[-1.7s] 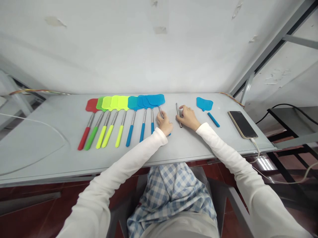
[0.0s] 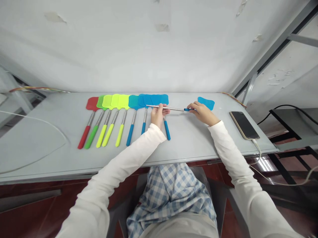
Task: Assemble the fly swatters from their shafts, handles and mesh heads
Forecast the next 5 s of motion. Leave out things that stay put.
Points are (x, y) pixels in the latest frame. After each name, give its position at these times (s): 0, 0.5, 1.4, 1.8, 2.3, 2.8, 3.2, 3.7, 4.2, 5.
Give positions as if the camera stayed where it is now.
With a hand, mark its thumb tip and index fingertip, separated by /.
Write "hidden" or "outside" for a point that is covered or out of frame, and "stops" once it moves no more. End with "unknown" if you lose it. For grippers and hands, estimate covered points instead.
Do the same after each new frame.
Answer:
metal telescopic shaft: (165, 108) (168, 108) (152, 98) (179, 102) (178, 104) (179, 103) (181, 105) (187, 106) (183, 114) (173, 114)
blue handle grip: (189, 110) (186, 111) (171, 113) hidden hidden hidden hidden (174, 117) (188, 131) (179, 130)
blue mesh swatter head: (206, 103) (206, 103) (202, 103) (198, 94) (199, 91) (201, 91) (202, 92) (209, 84) (178, 98) (170, 100)
left hand: (163, 101)/(165, 105) (168, 102)/(171, 106) (162, 98)/(165, 105) (172, 107)/(172, 105) (170, 110)/(170, 107) (170, 109)/(169, 105) (172, 110)/(173, 107) (181, 113)/(180, 103) (167, 121)/(171, 117) (180, 125)/(180, 124)
right hand: (190, 110)/(187, 110) (183, 111)/(182, 110) (196, 107)/(208, 103) (201, 97)/(201, 98) (194, 98)/(196, 98) (193, 100)/(196, 99) (192, 100)/(195, 100) (189, 97)/(186, 99) (179, 107)/(181, 108) unknown

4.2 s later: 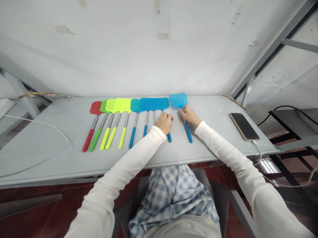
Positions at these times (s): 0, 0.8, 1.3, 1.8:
metal telescopic shaft: (183, 116) (174, 117) (169, 115) (169, 113)
blue handle grip: (188, 133) (180, 132) (167, 133) (167, 134)
blue mesh swatter head: (178, 100) (170, 103) stops
black smartphone: (244, 126) (244, 126) (244, 126) (231, 130)
left hand: (168, 123)/(172, 120) (181, 127)/(181, 126) (173, 121)/(173, 123) (173, 121)/(172, 123)

